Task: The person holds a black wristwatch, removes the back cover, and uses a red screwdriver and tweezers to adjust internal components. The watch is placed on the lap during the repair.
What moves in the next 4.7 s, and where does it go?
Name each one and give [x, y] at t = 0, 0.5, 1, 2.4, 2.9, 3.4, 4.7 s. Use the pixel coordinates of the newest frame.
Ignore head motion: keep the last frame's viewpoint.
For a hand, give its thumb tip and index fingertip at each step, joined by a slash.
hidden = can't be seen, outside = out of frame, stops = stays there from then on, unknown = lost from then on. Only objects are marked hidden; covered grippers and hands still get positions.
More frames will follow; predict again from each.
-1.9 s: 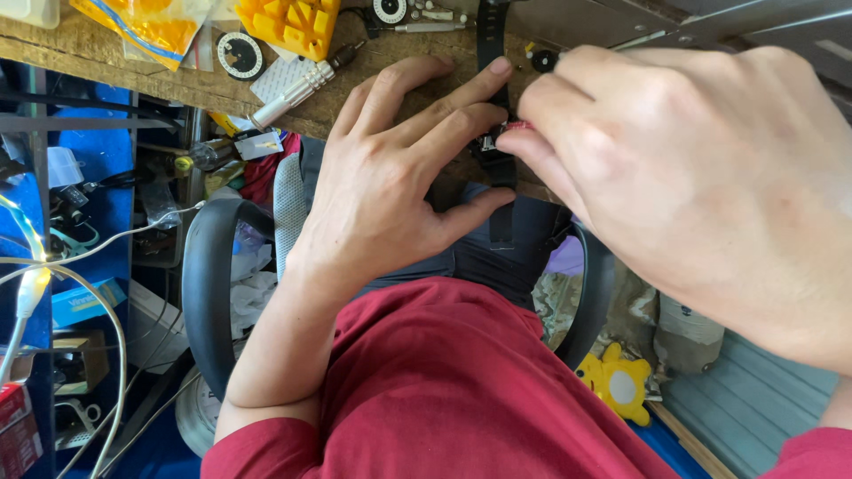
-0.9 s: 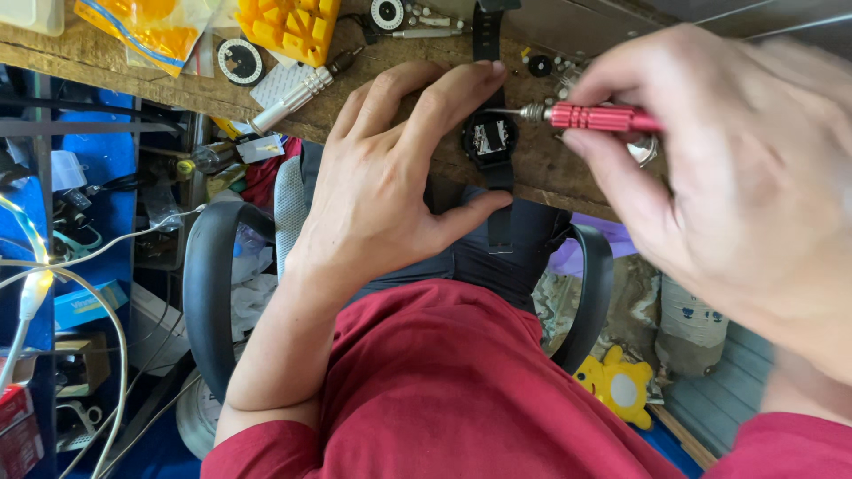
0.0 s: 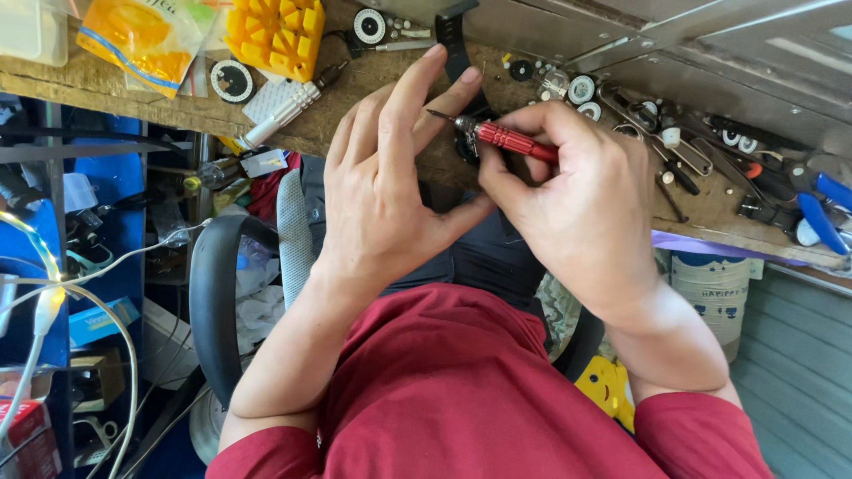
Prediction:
red screwdriver: [503, 137] [502, 137] [503, 135] [514, 116] [511, 111] [574, 97] [601, 108]
small black and silver watch module: hidden hidden hidden [479, 137] [479, 133] [527, 115] [563, 101]
left hand: [493, 174]/[468, 76] [484, 164]/[467, 72] [501, 166]/[466, 73] [517, 175]/[455, 80] [518, 170]/[452, 74] [519, 171]/[471, 75] [516, 173]/[478, 120]
right hand: [490, 150]/[501, 140] [490, 149]/[503, 134] [499, 147]/[500, 134] [499, 127]/[504, 138] [499, 122]/[508, 138] [545, 107]/[548, 122] [573, 111]/[590, 113]

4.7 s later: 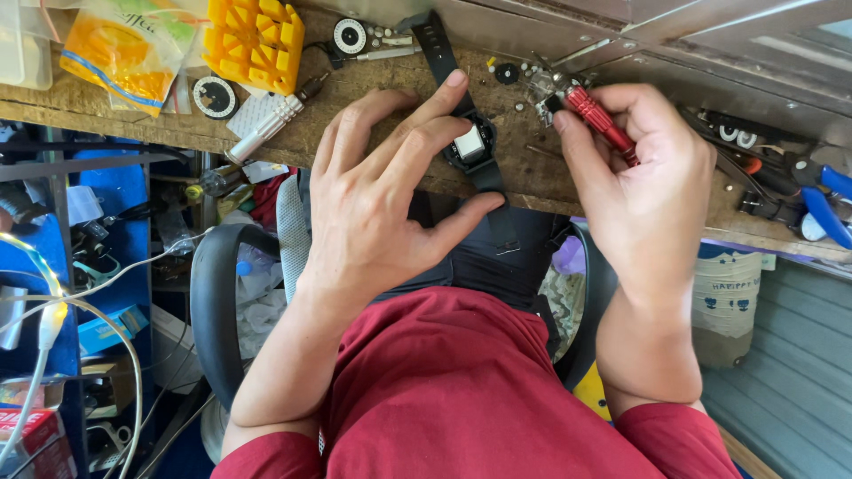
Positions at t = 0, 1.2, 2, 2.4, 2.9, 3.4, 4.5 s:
red screwdriver: [590, 112] [546, 140] [575, 180] [570, 179] [576, 178] [576, 175] [564, 181]
left hand: [503, 182]/[462, 131] [498, 188]/[455, 100] [503, 179]/[462, 116] [501, 183]/[482, 129] [501, 184]/[485, 140] [501, 188]/[485, 128] [502, 187]/[474, 119]
right hand: [561, 116]/[579, 117] [517, 152]/[536, 135] [567, 177]/[565, 163] [559, 173]/[559, 161] [567, 171]/[569, 160] [566, 171]/[566, 160] [550, 177]/[550, 166]

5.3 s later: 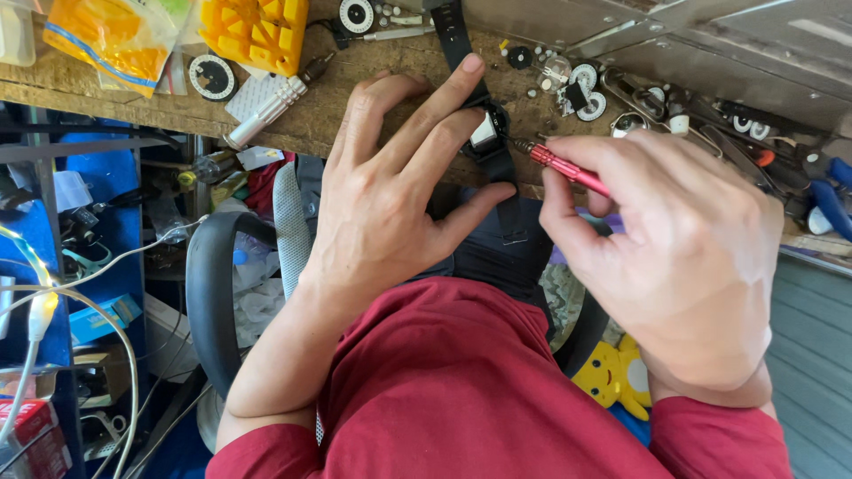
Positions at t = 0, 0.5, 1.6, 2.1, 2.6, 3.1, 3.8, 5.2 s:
red screwdriver: [564, 166] [580, 157] [581, 96] [523, 92] [531, 81] [594, 114] [508, 73] [584, 102]
left hand: [512, 176]/[479, 118] [513, 175]/[478, 120] [513, 179]/[475, 119] [483, 166]/[459, 74] [500, 172]/[459, 85] [515, 180]/[467, 78] [516, 187]/[455, 71] [518, 183]/[466, 71]
right hand: [564, 147]/[556, 153] [568, 151]/[559, 142] [592, 144]/[545, 144] [477, 161]/[491, 127] [497, 134]/[506, 125] [557, 146]/[561, 137] [484, 117]/[487, 110] [549, 130]/[550, 124]

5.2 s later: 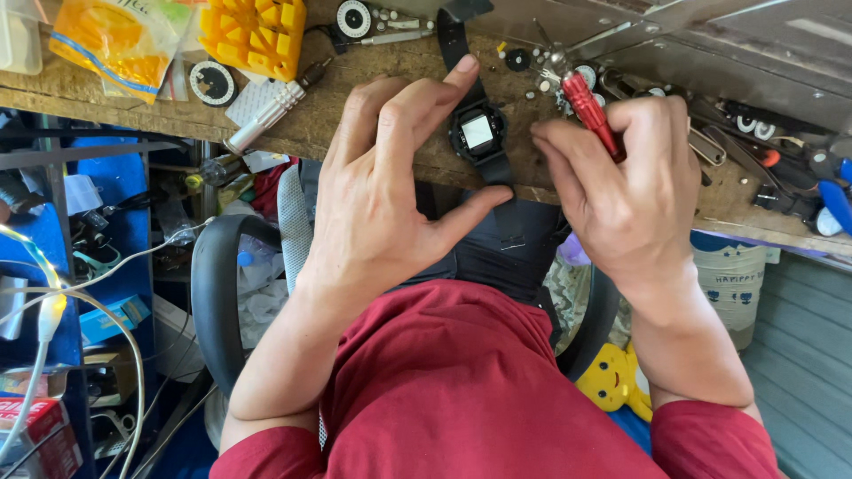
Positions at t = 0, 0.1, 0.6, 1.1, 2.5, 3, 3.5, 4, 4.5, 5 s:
black wristwatch: [477, 132] [477, 131] [478, 131] [475, 129] [483, 135] [489, 141] [491, 145] [487, 141] stops
red screwdriver: [583, 102] [586, 100] [556, 94] [494, 86] [578, 119] [553, 118] [550, 133] [585, 124] [570, 108] [567, 116]
left hand: [516, 184]/[462, 73] [513, 185]/[460, 71] [515, 186]/[461, 71] [511, 187]/[444, 84] [510, 205]/[478, 115] [490, 193]/[478, 139] [489, 194]/[484, 142] [492, 191]/[484, 147] [494, 187]/[499, 144] [490, 184]/[493, 144]
right hand: [548, 131]/[549, 125] [551, 125]/[551, 116] [512, 139]/[513, 120] [483, 140]/[499, 118] [537, 143]/[529, 118] [523, 145]/[503, 127] [524, 146]/[501, 138] [595, 148]/[544, 138] [606, 142]/[573, 124] [602, 145]/[574, 129]

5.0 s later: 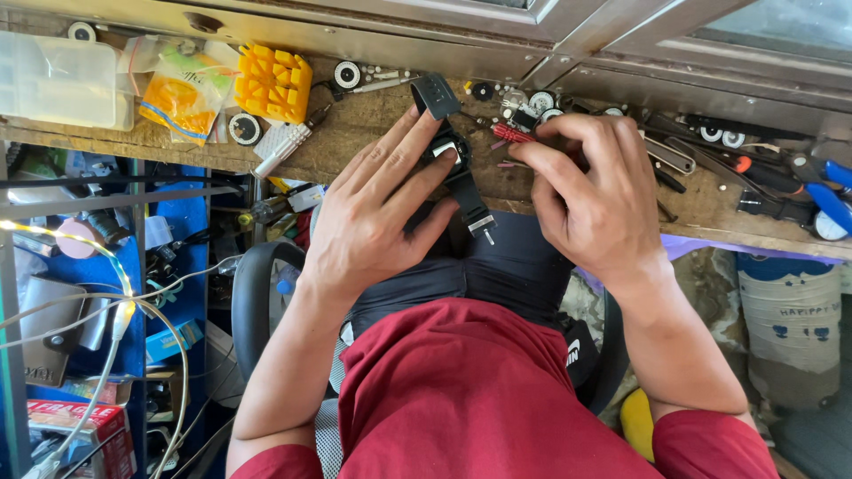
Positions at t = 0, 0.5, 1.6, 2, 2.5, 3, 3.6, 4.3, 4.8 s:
black wristwatch: [446, 153] [445, 153] [438, 159] [429, 148] [433, 153] [438, 155] [444, 154] [438, 163] [441, 169]
left hand: [455, 193]/[452, 160] [450, 189]/[451, 159] [428, 179]/[435, 164] [411, 144]/[411, 177] [417, 135]/[419, 173] [420, 138]/[427, 167] [433, 160]/[433, 172] [435, 183]/[430, 175] [440, 196]/[438, 154]
right hand: [548, 156]/[518, 144] [544, 148]/[514, 141] [456, 172]/[456, 151] [451, 162]/[449, 136] [458, 160]/[454, 135] [460, 155]/[457, 130] [466, 163]/[466, 143] [462, 172]/[458, 154] [469, 185]/[463, 171]

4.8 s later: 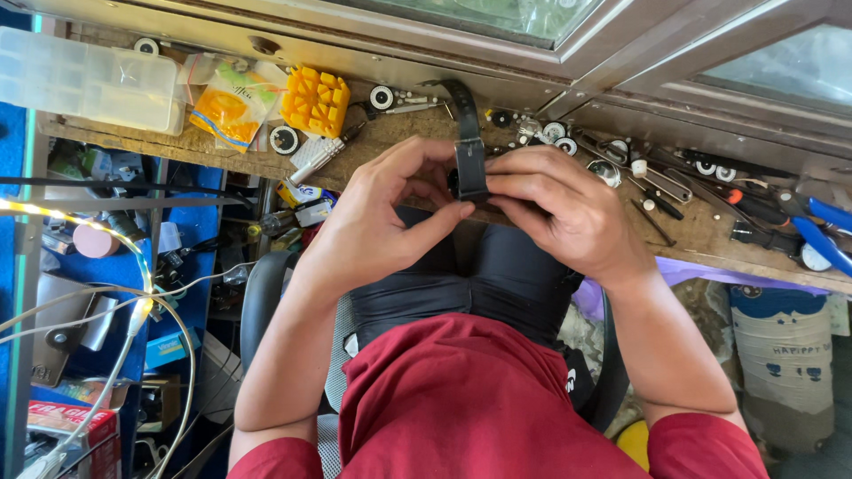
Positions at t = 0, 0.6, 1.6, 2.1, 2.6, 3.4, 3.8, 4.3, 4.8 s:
black wristwatch: [469, 182] [470, 179] [468, 171] [465, 169] [465, 162] [464, 162] [465, 163] [469, 162] [459, 165]
left hand: [467, 206]/[468, 168] [448, 205]/[474, 148] [448, 192]/[472, 152] [448, 203]/[462, 142] [451, 174]/[445, 137] [473, 167]/[474, 135] [477, 171]/[477, 133] [464, 166]/[470, 118] [464, 193]/[457, 137]
right hand: [492, 198]/[488, 185] [495, 195]/[503, 192] [480, 170]/[505, 153] [491, 162]/[504, 143] [502, 158]/[514, 139] [495, 171]/[511, 144] [494, 176]/[508, 148] [497, 174]/[505, 158] [489, 172]/[487, 155]

